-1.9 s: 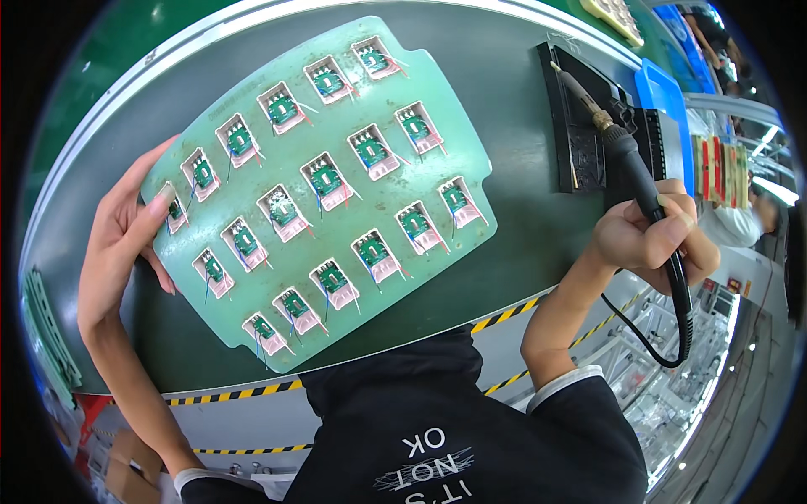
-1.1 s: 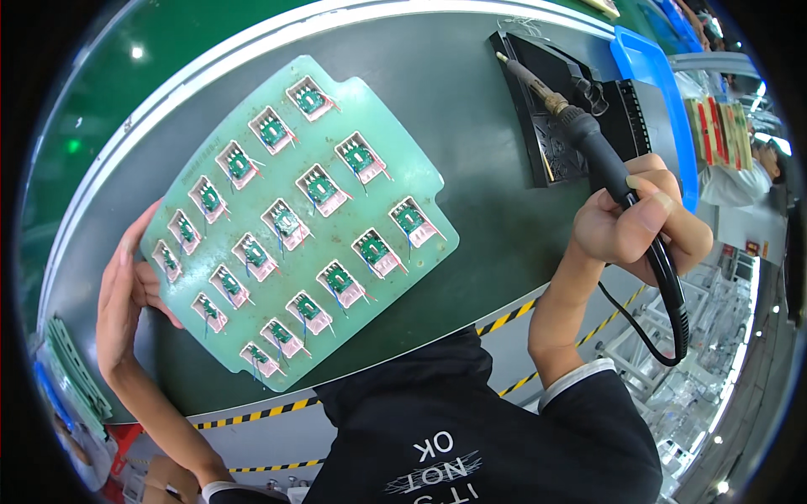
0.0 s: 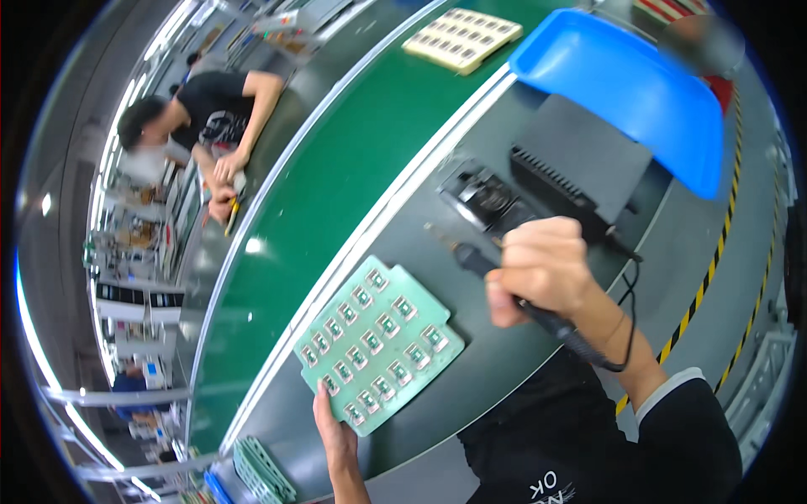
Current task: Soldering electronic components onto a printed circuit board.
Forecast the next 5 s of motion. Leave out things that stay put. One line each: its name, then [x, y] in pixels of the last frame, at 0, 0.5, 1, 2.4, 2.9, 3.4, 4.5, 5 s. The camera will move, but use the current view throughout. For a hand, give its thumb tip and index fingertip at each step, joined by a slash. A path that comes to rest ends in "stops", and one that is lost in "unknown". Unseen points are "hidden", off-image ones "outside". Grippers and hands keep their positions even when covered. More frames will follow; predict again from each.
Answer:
black soldering iron: [504, 285] [543, 330] [507, 317] [480, 308] [446, 342] [464, 321] [444, 321] [456, 273]
light green slotted cover plate: [372, 344] [318, 295] [304, 218] [199, 291] [231, 473] [253, 481] [228, 494] [228, 494]
cream and red component tray: hidden [361, 308] [340, 202] [324, 200] stops
left hand: [318, 386]/[331, 370] [281, 340]/[295, 318] [309, 243]/[329, 226] [209, 312]/[235, 311] [236, 499]/[248, 492] outside [493, 437]/[469, 435] [493, 433]/[469, 433]
right hand: [489, 278]/[505, 275] [524, 316]/[555, 324] [493, 303]/[511, 314] [483, 306]/[500, 306] [451, 353]/[480, 332] [479, 326]/[479, 321] [465, 322]/[462, 317] [480, 274]/[497, 277]

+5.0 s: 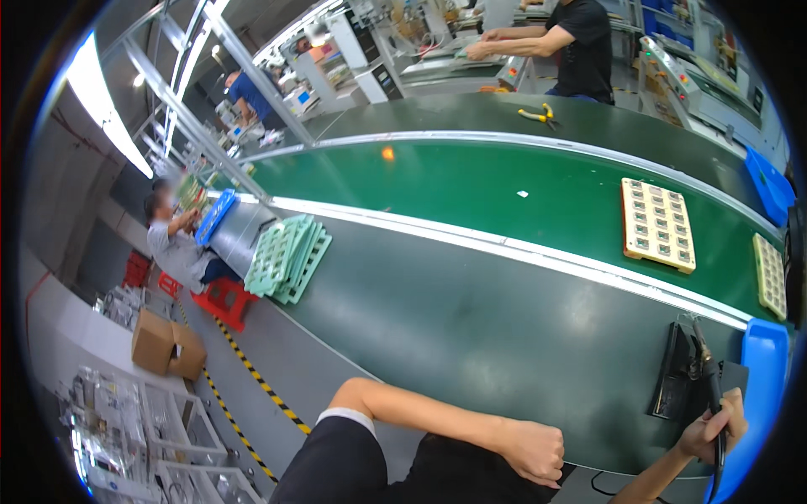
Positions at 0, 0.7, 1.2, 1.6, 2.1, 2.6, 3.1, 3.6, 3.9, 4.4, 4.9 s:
black soldering iron: [714, 393] [703, 381] [696, 381] [699, 385] [698, 378] [693, 378] [687, 380] [678, 380] [677, 378] [673, 377] [666, 375]
left hand: [554, 484]/[539, 467] [301, 265]/[272, 249] [262, 233]/[257, 239] [273, 232]/[266, 240] [278, 234]/[279, 236] [281, 237]/[269, 233] [327, 240]/[311, 211] [330, 230]/[327, 215] [328, 219]/[330, 208] [331, 222]/[327, 211] [320, 232]/[319, 207]
right hand: [728, 410]/[716, 417] [719, 390]/[719, 384] [708, 387]/[710, 382] [712, 397]/[713, 389] [709, 382]/[710, 376] [708, 379]/[710, 373] [702, 387]/[704, 382] [694, 392]/[696, 387] [689, 394]/[692, 390] [686, 389]/[688, 385] [677, 383]/[681, 380]

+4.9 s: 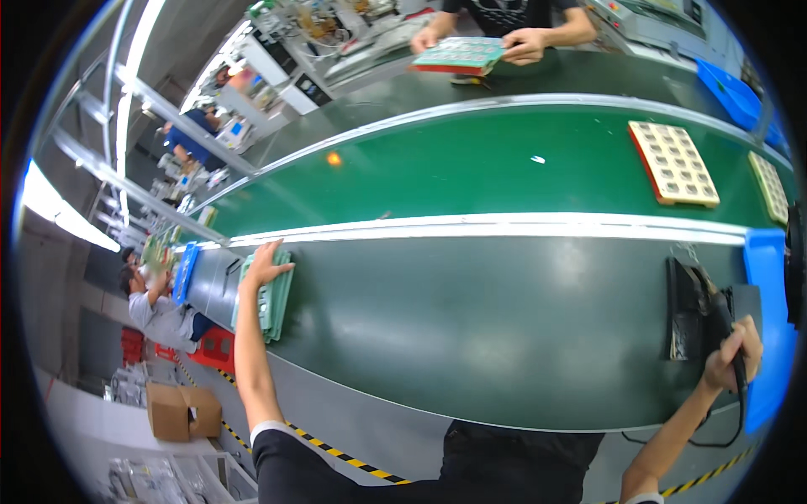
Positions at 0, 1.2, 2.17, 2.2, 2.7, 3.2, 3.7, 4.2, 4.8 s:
black soldering iron: [728, 326] [733, 337] [719, 340] [722, 339] [726, 343] [716, 330] [704, 322] [708, 313] [709, 320]
teal fixture with circuit boards: [459, 54] [429, 246] [490, 293] [502, 297] [518, 316] [526, 329] [519, 328] [525, 326] [529, 329]
left hand: [289, 267]/[280, 239] [360, 241]/[372, 237] [501, 222]/[511, 220] [519, 227]/[528, 226] [512, 229]/[524, 208] [442, 321]/[456, 307] [443, 306]/[458, 303] [454, 287]/[471, 285] [457, 288]/[477, 286]
right hand: [740, 332]/[743, 328] [754, 350]/[744, 358] [741, 349]/[733, 361] [743, 348]/[734, 360] [748, 364]/[735, 373] [740, 347]/[730, 357] [729, 336]/[720, 346] [732, 323]/[726, 339] [731, 332]/[723, 347]

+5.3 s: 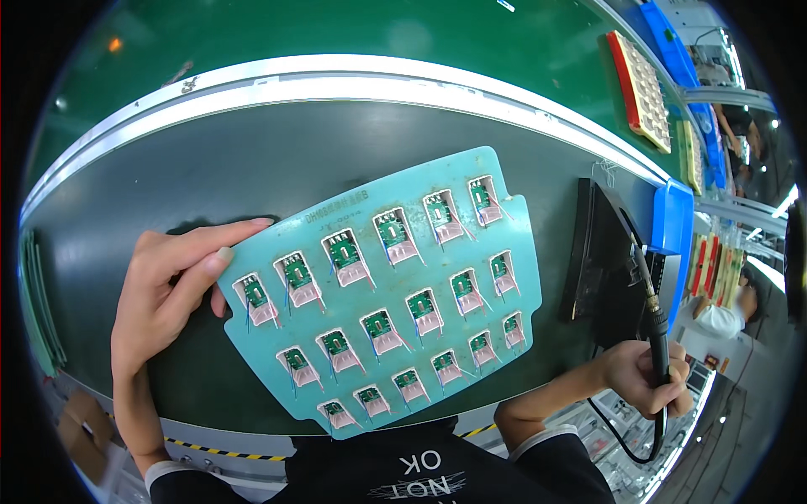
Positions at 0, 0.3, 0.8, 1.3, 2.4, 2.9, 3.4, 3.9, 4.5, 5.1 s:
black soldering iron: [658, 340] [654, 338] [647, 344] [645, 344] [645, 334] [647, 331] [645, 325] [641, 323] [638, 333] [635, 344]
left hand: [221, 251]/[262, 227] [219, 250]/[255, 231] [211, 243]/[242, 238] [201, 236]/[227, 229] [211, 231]/[237, 222] [215, 232]/[246, 219] [219, 235]/[247, 218] [215, 232]/[243, 214] [203, 225]/[229, 211] [199, 228]/[223, 215]
right hand: [683, 383]/[668, 382] [679, 385]/[670, 376] [668, 395]/[666, 383] [665, 392]/[661, 382] [670, 382]/[662, 377] [674, 370]/[664, 368] [672, 364]/[664, 366] [669, 363]/[662, 366] [662, 381]/[655, 374] [652, 394]/[652, 376]

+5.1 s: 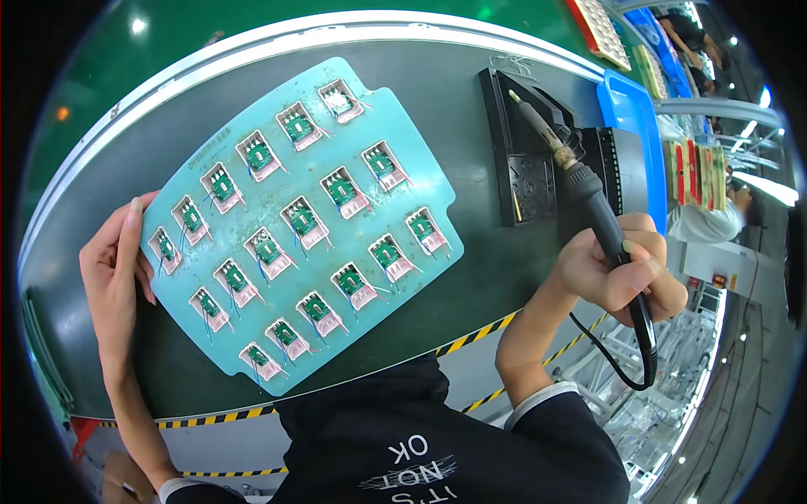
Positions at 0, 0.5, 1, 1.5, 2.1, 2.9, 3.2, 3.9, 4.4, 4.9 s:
black soldering iron: [595, 208] [590, 211] [597, 216] [608, 235] [603, 233] [598, 206] [600, 202] [595, 202] [600, 212] [586, 217]
left hand: [133, 209]/[156, 201] [130, 212]/[152, 199] [129, 208]/[145, 195] [130, 193]/[142, 186] [136, 184]/[158, 182] [143, 177]/[165, 179] [145, 176]/[167, 178] [146, 179]/[168, 181] [144, 182]/[165, 180] [134, 191]/[155, 188]
right hand: [642, 263]/[639, 250] [638, 274]/[646, 254] [610, 256]/[639, 255] [660, 306]/[648, 286] [656, 308]/[648, 283] [655, 261]/[651, 261] [660, 253]/[651, 259] [656, 251]/[647, 257] [656, 272]/[641, 269] [639, 295]/[630, 266]

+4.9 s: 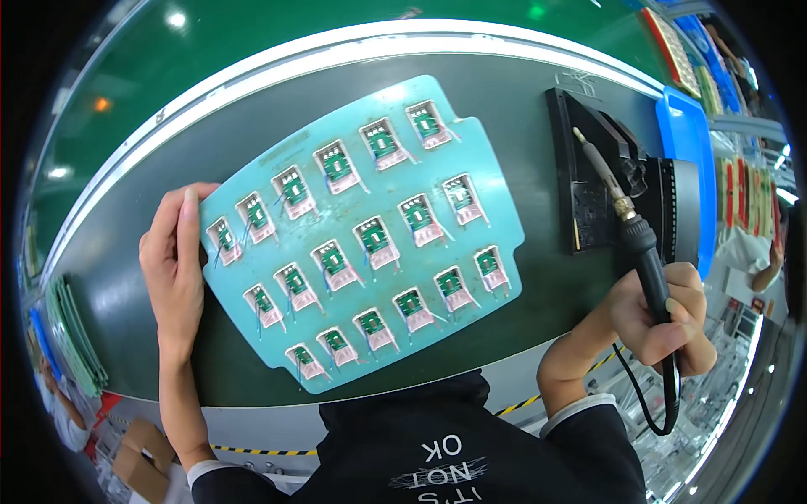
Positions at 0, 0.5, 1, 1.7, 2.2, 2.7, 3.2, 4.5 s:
black soldering iron: [647, 258] [644, 256] [648, 252] [642, 252] [646, 247] [646, 243] [646, 240] [640, 254]
left hand: [189, 197]/[211, 194] [184, 203]/[203, 198] [184, 203]/[204, 199] [192, 200]/[213, 192] [199, 195]/[224, 193] [202, 196]/[227, 194] [197, 193]/[224, 191] [209, 307]/[233, 262]
right hand: [684, 343]/[680, 311] [672, 346]/[686, 308] [679, 334]/[691, 308] [678, 328]/[683, 305] [682, 318]/[686, 301] [689, 297]/[678, 297] [687, 303]/[662, 288] [637, 252]/[654, 271]

